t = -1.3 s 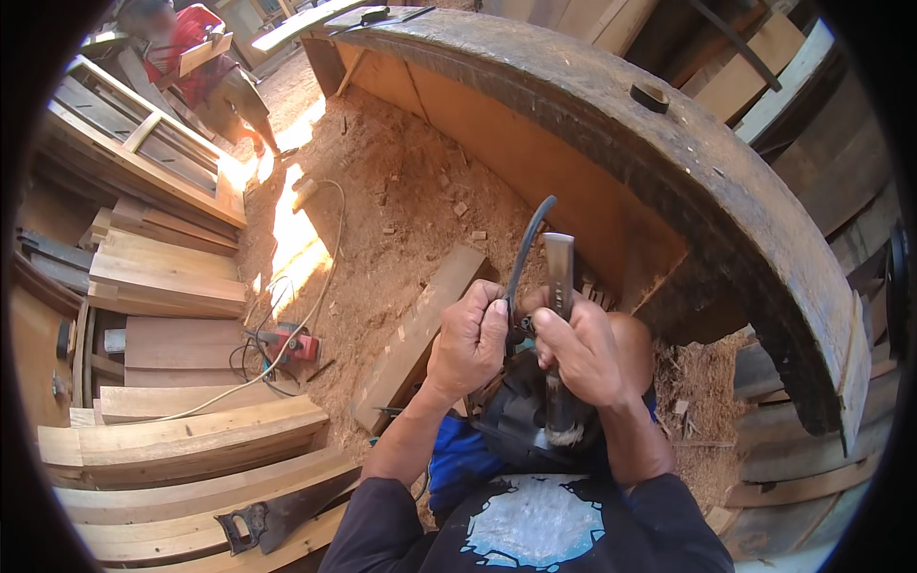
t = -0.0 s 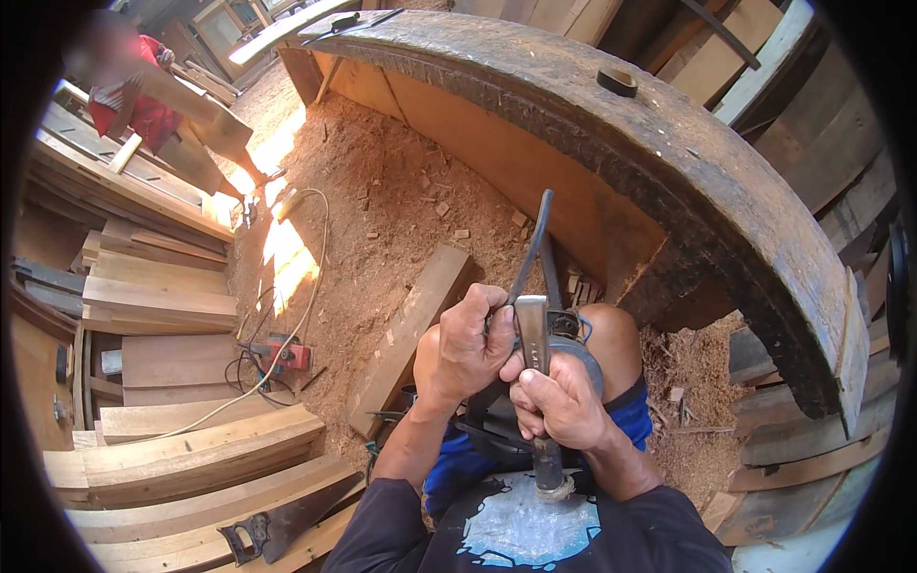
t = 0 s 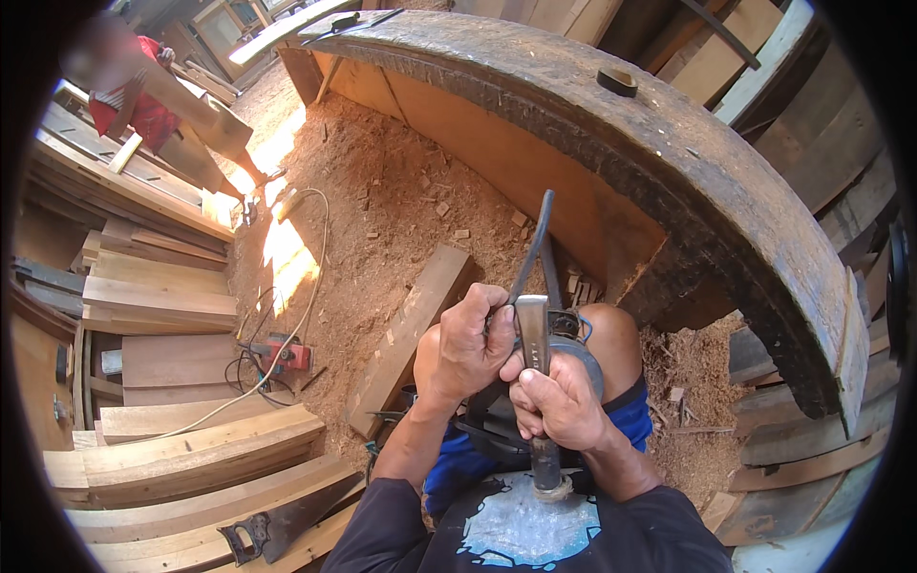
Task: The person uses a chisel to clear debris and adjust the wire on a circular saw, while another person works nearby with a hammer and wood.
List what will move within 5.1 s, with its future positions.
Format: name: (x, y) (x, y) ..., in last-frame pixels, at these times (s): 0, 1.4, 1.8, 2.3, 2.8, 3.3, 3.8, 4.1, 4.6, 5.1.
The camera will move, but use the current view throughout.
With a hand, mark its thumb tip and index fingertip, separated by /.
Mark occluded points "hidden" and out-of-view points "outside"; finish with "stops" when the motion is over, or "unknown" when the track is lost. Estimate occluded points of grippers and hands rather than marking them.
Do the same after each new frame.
steel chisel with dark handle: (540, 394) (525, 314) (528, 311) (538, 312) (539, 320) (543, 324) (547, 327) (607, 353) (654, 385) (688, 409)
circular saw with cut power cord: (516, 401) (510, 403) (510, 404) (518, 402) (517, 404) (517, 404) (522, 406) (522, 396) (528, 393) (545, 392)
left hand: (509, 306)/(504, 304) (473, 307)/(482, 320) (482, 326)/(484, 324) (481, 293)/(483, 303) (482, 299)/(487, 306) (485, 300)/(483, 307) (485, 292)/(486, 294) (478, 307)/(471, 313) (479, 296)/(473, 295) (490, 280)/(499, 270)
right hand: (524, 372)/(506, 377) (495, 313)/(502, 322) (499, 298)/(501, 312) (495, 318)/(504, 318) (500, 306)/(507, 319) (501, 302)/(511, 314) (508, 297)/(517, 305) (574, 333)/(581, 303) (644, 375)/(648, 377) (685, 378)/(674, 364)

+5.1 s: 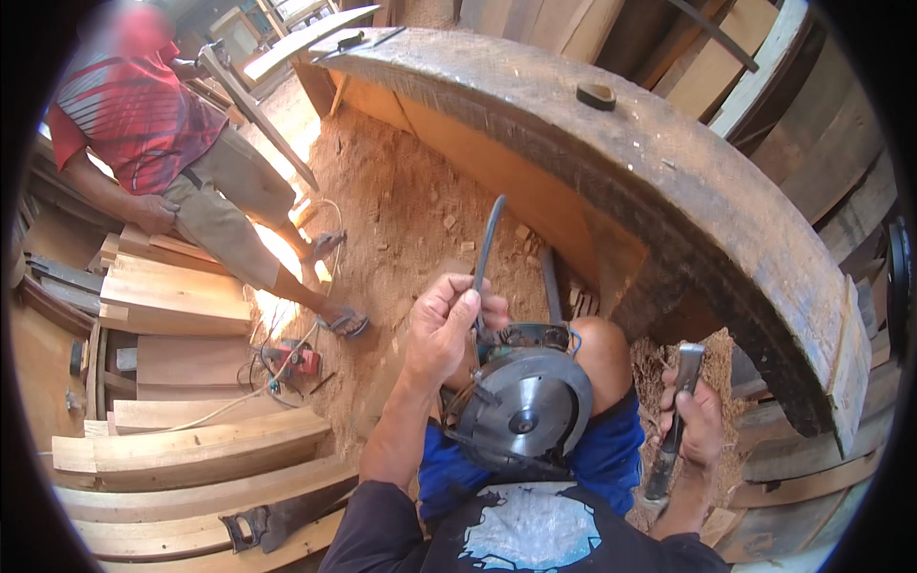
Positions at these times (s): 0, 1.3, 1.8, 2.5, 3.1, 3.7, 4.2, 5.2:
steel chisel with dark handle: (676, 423) (529, 301) (600, 373) (595, 349) (533, 292) (550, 305) stops
circular saw with cut power cord: (523, 401) (515, 409) (512, 401) (512, 387) (493, 363) (494, 345) (492, 339) (492, 336)
left hand: (472, 294)/(482, 284) (488, 313)/(488, 318) (486, 304)/(491, 304) (425, 302)/(434, 302) (505, 326)/(499, 329) (475, 300)/(479, 291) stops
right hand: (674, 391)/(664, 377) (515, 311)/(513, 308) (597, 348)/(588, 360) (597, 321)/(579, 320) (503, 281)/(505, 275) (542, 297)/(531, 296) stops

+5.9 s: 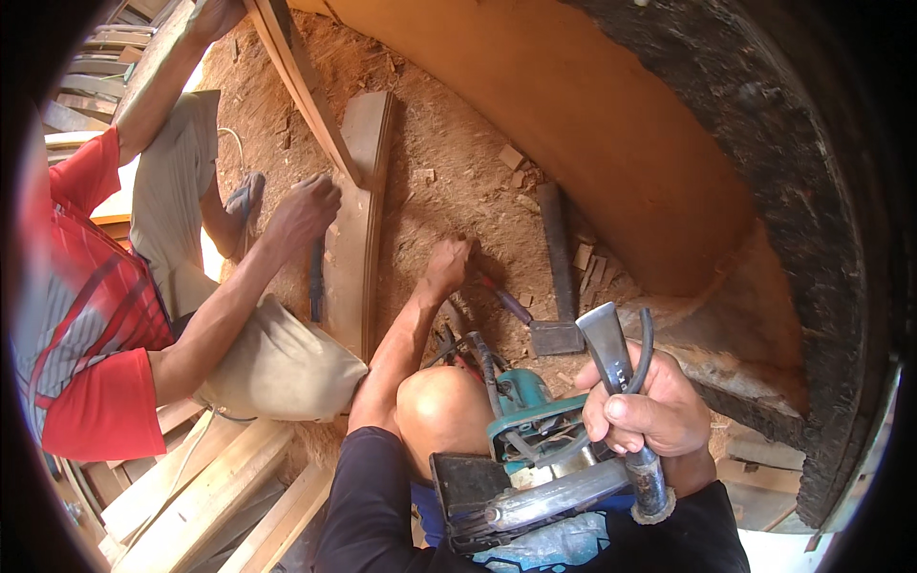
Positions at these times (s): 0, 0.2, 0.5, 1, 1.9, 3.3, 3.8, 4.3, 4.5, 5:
steel chisel with dark handle: (628, 408) (625, 411) (624, 413) (628, 414) (631, 411) (634, 434) (629, 463) (599, 539) (571, 548) (584, 545)
circular saw with cut power cord: (539, 473) (535, 476) (534, 478) (539, 478) (541, 475) (553, 512) (548, 526) (537, 505) (541, 511) (530, 526)
red-handled screwdriver: (504, 297) (504, 297) (504, 297) (504, 297) (500, 276) (547, 388) hidden hidden hidden hidden
left hand: (472, 253)/(470, 250) (480, 265)/(479, 264) (480, 277)/(478, 259) (459, 274)/(450, 259) (473, 256)/(465, 258) (536, 445)/(523, 411) (546, 448)/(545, 435) (538, 427)/(549, 415) (530, 436)/(543, 422) (531, 458)/(541, 435)
right hand: (613, 406)/(585, 378) (612, 410)/(584, 380) (611, 410)/(583, 381) (613, 405)/(585, 377) (616, 405)/(587, 376) (600, 404)/(586, 375) (604, 432)/(592, 401) (601, 521)/(587, 496) (579, 544)/(557, 511) (596, 540)/(589, 491)

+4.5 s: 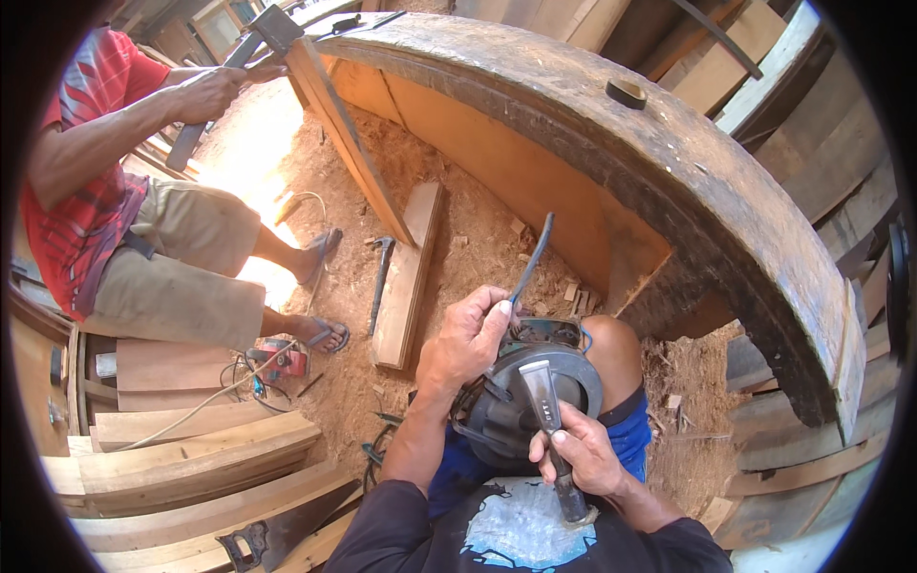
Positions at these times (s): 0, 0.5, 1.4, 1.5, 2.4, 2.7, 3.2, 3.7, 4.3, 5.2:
steel chisel with dark handle: (555, 441) (555, 395) (552, 317) (551, 317) (527, 404) (524, 408) (525, 404) (521, 405) (527, 411) hidden
left hand: (508, 306)/(517, 309) (507, 312)/(514, 307) (518, 323)/(517, 319) (514, 317)/(513, 312) (495, 314)/(495, 313) (492, 312)/(492, 312) (496, 313)/(499, 314) (497, 317)/(495, 314) (498, 338)/(498, 335) (488, 314)/(486, 308)
right hand: (559, 428)/(538, 401) (560, 377)/(545, 331) (536, 325)/(542, 324) (536, 325)/(542, 325) (522, 379)/(502, 382) (524, 377)/(506, 397) (521, 377)/(506, 398) (521, 378)/(504, 396) (546, 369)/(526, 372) (682, 392)/(679, 372)

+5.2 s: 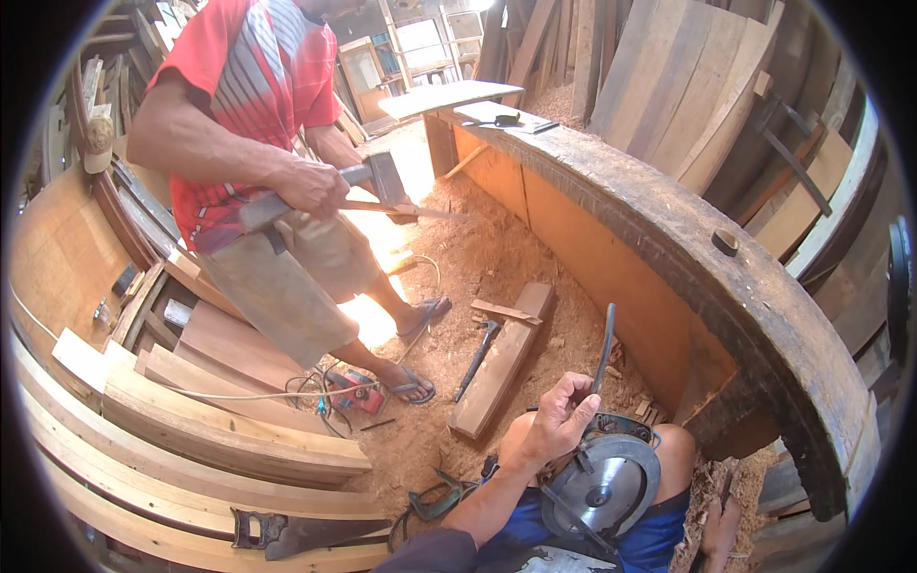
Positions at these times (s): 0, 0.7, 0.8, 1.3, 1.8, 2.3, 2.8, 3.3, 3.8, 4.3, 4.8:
left hand: (597, 397)/(595, 393) (597, 399)/(595, 394) (597, 397)/(595, 392) (593, 396)/(595, 399) (588, 400)/(587, 403) (591, 393)/(590, 405) (599, 390)/(598, 406) (596, 394)/(599, 406) (598, 397)/(603, 397) (602, 401)/(615, 394) (593, 397)/(602, 391)

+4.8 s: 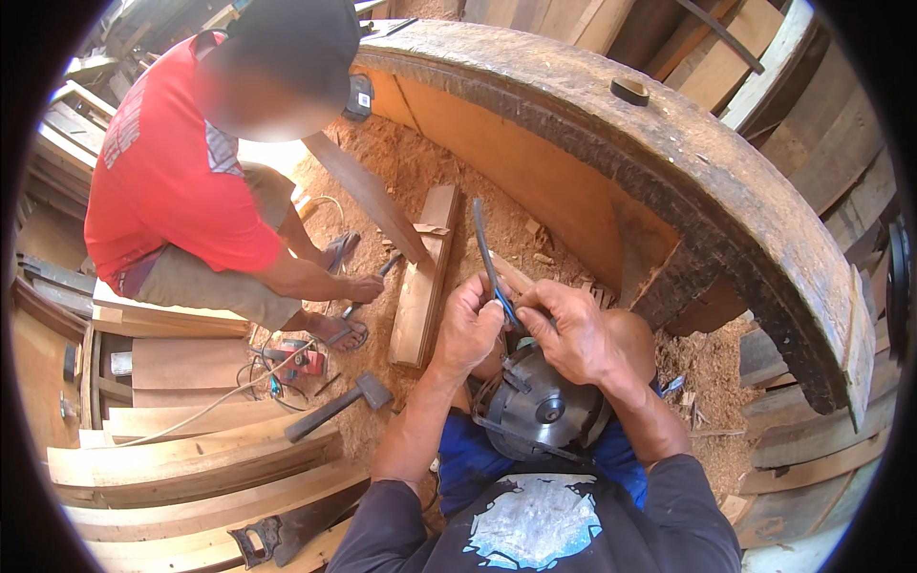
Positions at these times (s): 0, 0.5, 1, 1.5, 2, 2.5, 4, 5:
left hand: (501, 305)/(509, 296) (509, 299)/(519, 288) (502, 303)/(502, 294) (498, 295)/(502, 284) (512, 299)/(509, 292) (527, 299)/(521, 299) (532, 302)/(538, 293) (491, 286)/(502, 278)
right hand: (519, 322)/(527, 309) (520, 320)/(526, 305) (523, 325)/(528, 310) (521, 315)/(518, 309) (528, 307)/(525, 290) (539, 300)/(540, 291) (598, 323)/(591, 319) (671, 398)/(673, 401)

